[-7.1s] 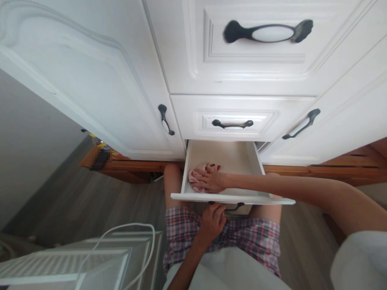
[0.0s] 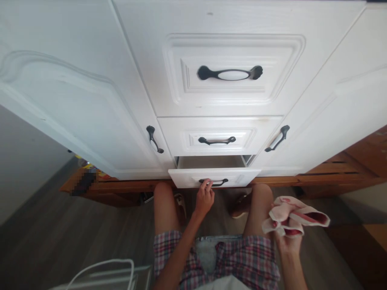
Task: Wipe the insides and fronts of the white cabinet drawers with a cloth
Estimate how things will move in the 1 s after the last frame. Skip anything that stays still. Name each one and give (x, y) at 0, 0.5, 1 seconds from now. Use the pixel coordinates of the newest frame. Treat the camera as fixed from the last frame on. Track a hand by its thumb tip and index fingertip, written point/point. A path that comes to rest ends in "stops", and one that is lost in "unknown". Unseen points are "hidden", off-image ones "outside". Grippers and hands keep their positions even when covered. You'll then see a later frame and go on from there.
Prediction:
pink and red patterned cloth: (293, 216) (260, 199) hidden
white drawer with black handle: (214, 176) (214, 166) (212, 167)
left hand: (209, 189)/(212, 182) (207, 181)/(211, 169) (175, 190)/(174, 184)
right hand: (289, 212)/(284, 208) (264, 197)/(260, 194) unknown

